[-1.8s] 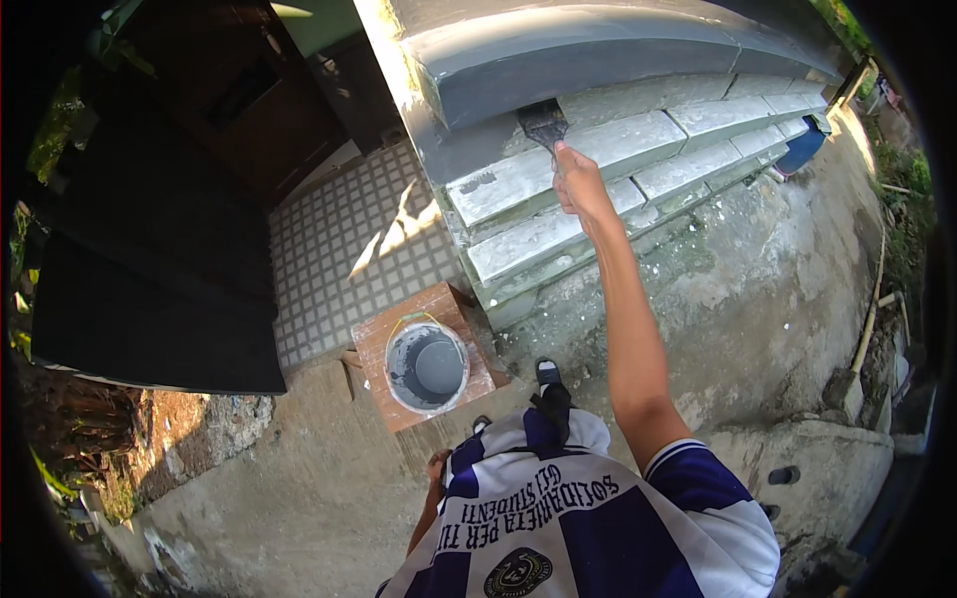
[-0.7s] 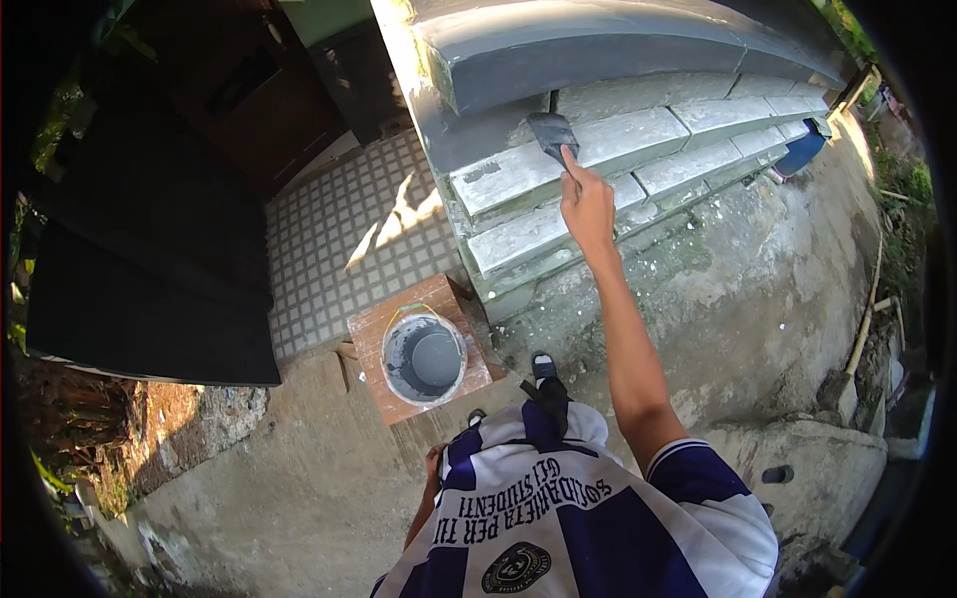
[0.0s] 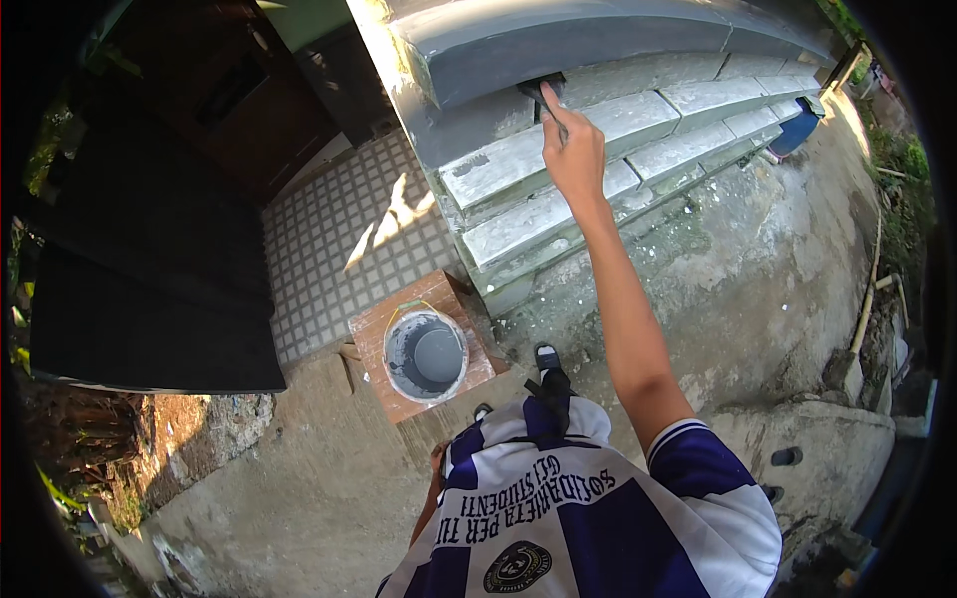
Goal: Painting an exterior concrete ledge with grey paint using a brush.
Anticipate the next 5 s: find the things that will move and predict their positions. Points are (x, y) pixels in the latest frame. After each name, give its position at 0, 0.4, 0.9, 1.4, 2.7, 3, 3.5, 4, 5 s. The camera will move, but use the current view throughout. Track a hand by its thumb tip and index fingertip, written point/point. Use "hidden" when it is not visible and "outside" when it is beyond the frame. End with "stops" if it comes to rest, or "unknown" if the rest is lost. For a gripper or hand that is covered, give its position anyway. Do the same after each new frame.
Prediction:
paintbrush: (546, 99) (553, 129) (553, 136) (554, 143) (533, 140) (529, 156) (539, 130) (561, 136) (551, 111)
left hand: (447, 441)/(450, 438) (443, 447)/(447, 443) (444, 438)/(446, 436) (444, 436)/(449, 435) (446, 438)/(450, 437) (444, 441)/(449, 441) (443, 463)/(447, 462) (438, 441)/(441, 439) (446, 440)/(450, 439)
right hand: (553, 128)/(549, 100) (554, 162)/(555, 139) (545, 162)/(552, 147) (557, 154)/(547, 152) (552, 157)/(536, 170) (556, 169)/(547, 182) (571, 130)/(568, 137) (579, 138)/(576, 140) (568, 131)/(561, 128)

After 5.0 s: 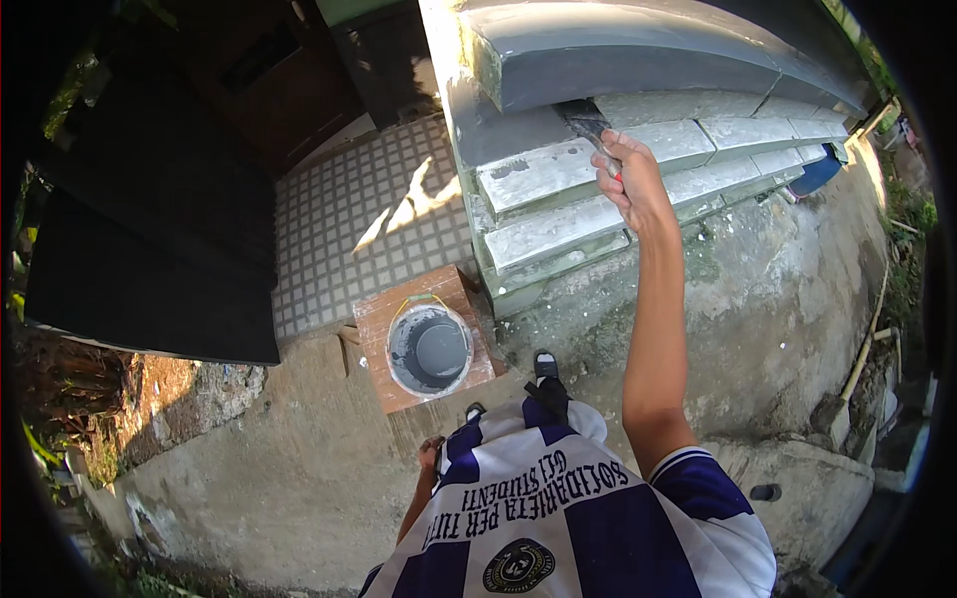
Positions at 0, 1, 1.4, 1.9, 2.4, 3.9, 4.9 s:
paintbrush: (591, 127) (571, 139) (573, 145) (591, 135) (591, 143) (509, 257) (630, 225)
left hand: (439, 440)/(443, 439) (442, 440)/(444, 439) (441, 445)/(443, 443) (441, 442)/(443, 440) (440, 440)/(442, 439) (434, 467)/(438, 465) (444, 442)/(447, 438)
right hand: (606, 149)/(598, 145) (579, 160)/(574, 163) (584, 152)/(579, 158) (603, 156)/(595, 156) (597, 180)/(593, 185) (540, 295)/(539, 284) (639, 260)/(645, 233)

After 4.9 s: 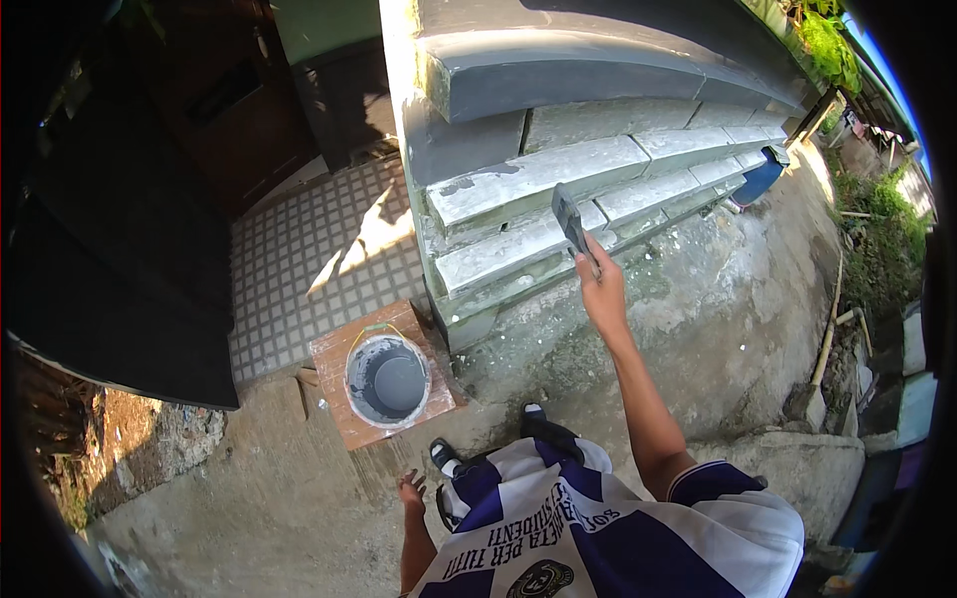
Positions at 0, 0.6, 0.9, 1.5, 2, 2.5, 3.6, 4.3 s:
paintbrush: (573, 227) (512, 155) (503, 158) (532, 135) (540, 117) (431, 145) (415, 177) (431, 172)
left hand: (409, 472)/(412, 468) (508, 443)/(509, 438) (525, 458)/(528, 452) (512, 494)/(515, 493) (505, 493)/(508, 492) (454, 458)/(457, 455) (397, 468)/(402, 464) (439, 478)/(443, 473)
right hand: (584, 258)/(588, 234) (528, 195)/(524, 171) (529, 185)/(524, 155) (538, 171)/(530, 145) (544, 151)/(544, 127) (449, 190)/(449, 155) (426, 214)/(430, 186) (441, 221)/(436, 194)

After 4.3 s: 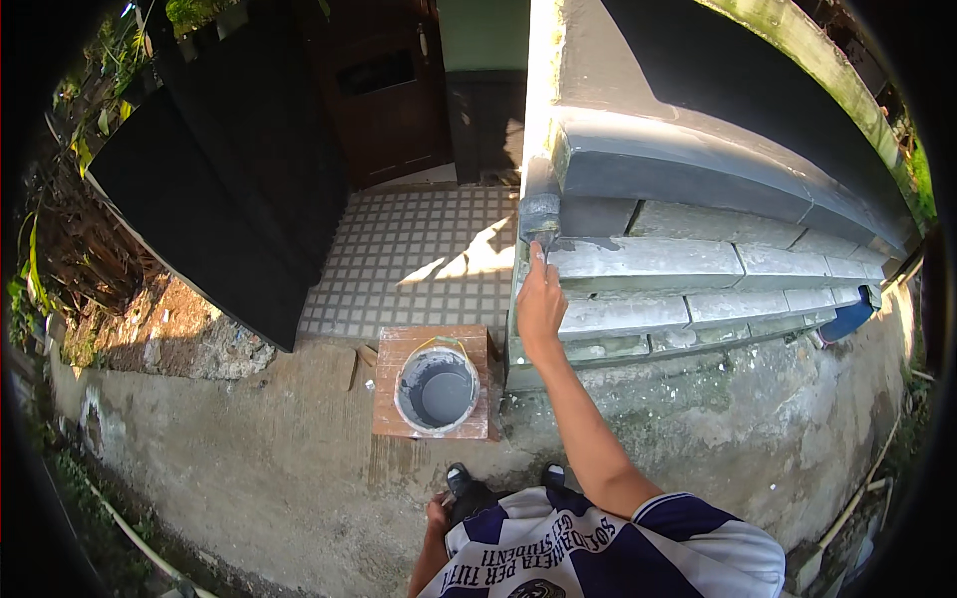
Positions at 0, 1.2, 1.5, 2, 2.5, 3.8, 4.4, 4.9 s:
paintbrush: (540, 229) (547, 224) (544, 236) (636, 230) (639, 218) (603, 245) (623, 229) (637, 230)
left hand: (440, 495)/(446, 492) (425, 495)/(431, 491) (423, 489)/(429, 485) (432, 492)/(437, 489) (448, 503)/(452, 500) (437, 502)/(439, 497) (440, 504)/(443, 501) (457, 510)/(458, 504)
right hand: (534, 275)/(538, 250) (551, 280)/(542, 248) (545, 275)/(544, 254) (632, 266)/(634, 250) (639, 246)/(635, 239) (608, 265)/(601, 287) (630, 254)/(628, 260) (643, 257)/(642, 265)

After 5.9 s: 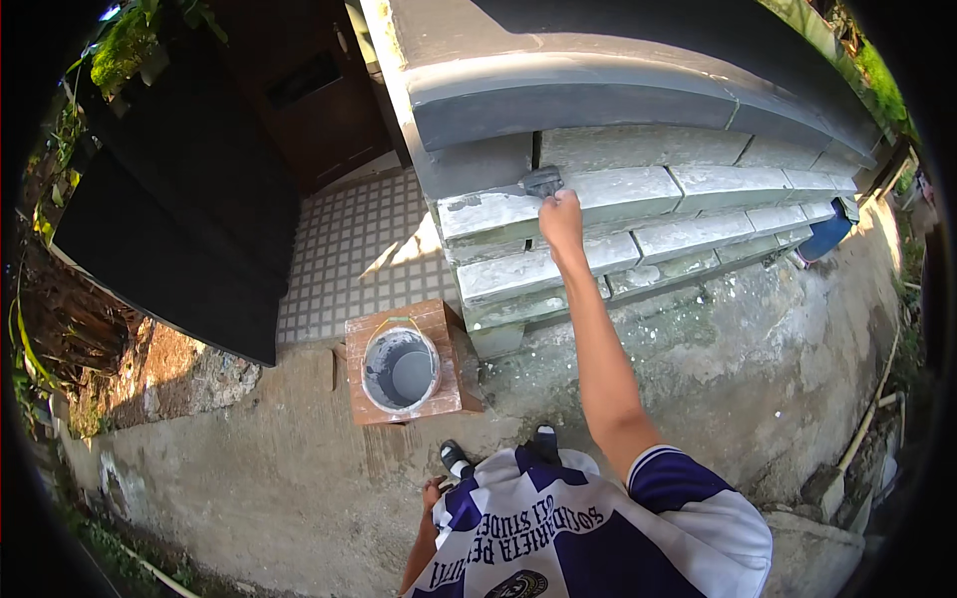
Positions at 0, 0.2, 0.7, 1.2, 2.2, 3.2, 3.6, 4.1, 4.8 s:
paintbrush: (546, 185) (562, 167) (559, 185) (539, 199) (550, 246) (457, 375) (408, 387) (412, 393) (413, 393)
left hand: (444, 482)/(444, 476) (441, 484)/(440, 477) (435, 477)/(440, 473) (436, 475)/(441, 472) (438, 471)/(444, 467) (399, 468)/(398, 460) (397, 445)/(398, 439) (409, 421)/(411, 421) (409, 420)/(411, 419)
right hand: (555, 197)/(561, 195) (568, 190)/(565, 188) (566, 201)/(568, 196) (551, 209)/(547, 211) (563, 290)/(560, 275) (459, 360)/(468, 360) (405, 385)/(409, 384) stops

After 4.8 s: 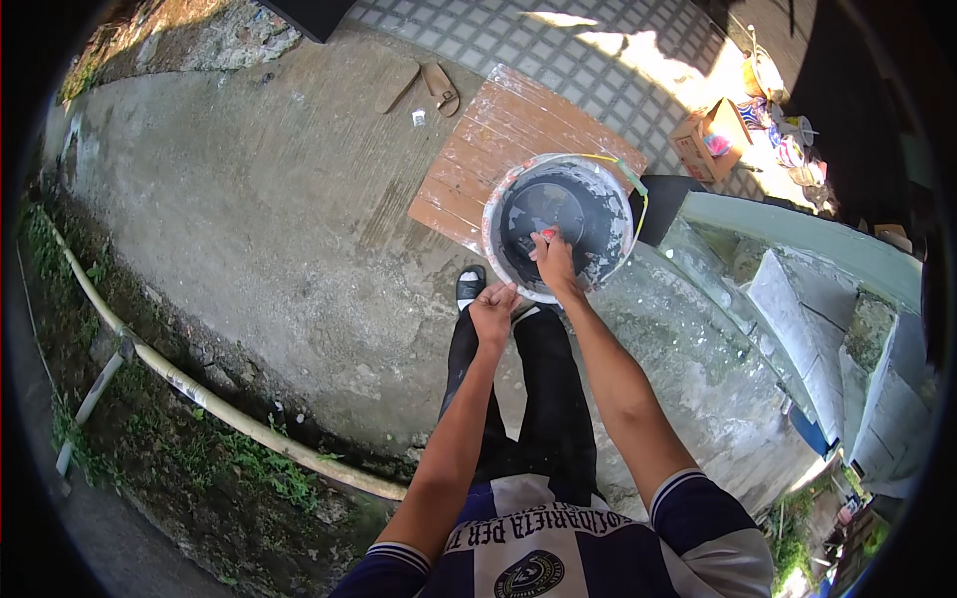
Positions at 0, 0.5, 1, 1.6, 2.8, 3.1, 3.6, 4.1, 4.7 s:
paintbrush: (538, 250) (545, 237) (539, 249) (546, 241) (671, 394) (702, 432) (792, 444) (825, 449) (899, 423)
left hand: (510, 288)/(509, 280) (511, 287)/(509, 282) (512, 287)/(510, 282) (513, 286)/(512, 281) (433, 304)/(434, 295) (474, 307)/(479, 297) (443, 335)/(431, 317) (558, 364)/(544, 331) (556, 405)/(567, 392)
right hand: (536, 233)/(543, 236) (550, 224)/(556, 230) (554, 224)/(556, 233) (543, 230)/(553, 225) (650, 432)/(652, 417) (660, 456)/(677, 437) (761, 471)/(773, 449) (800, 481)/(811, 454) (869, 434)/(890, 433)

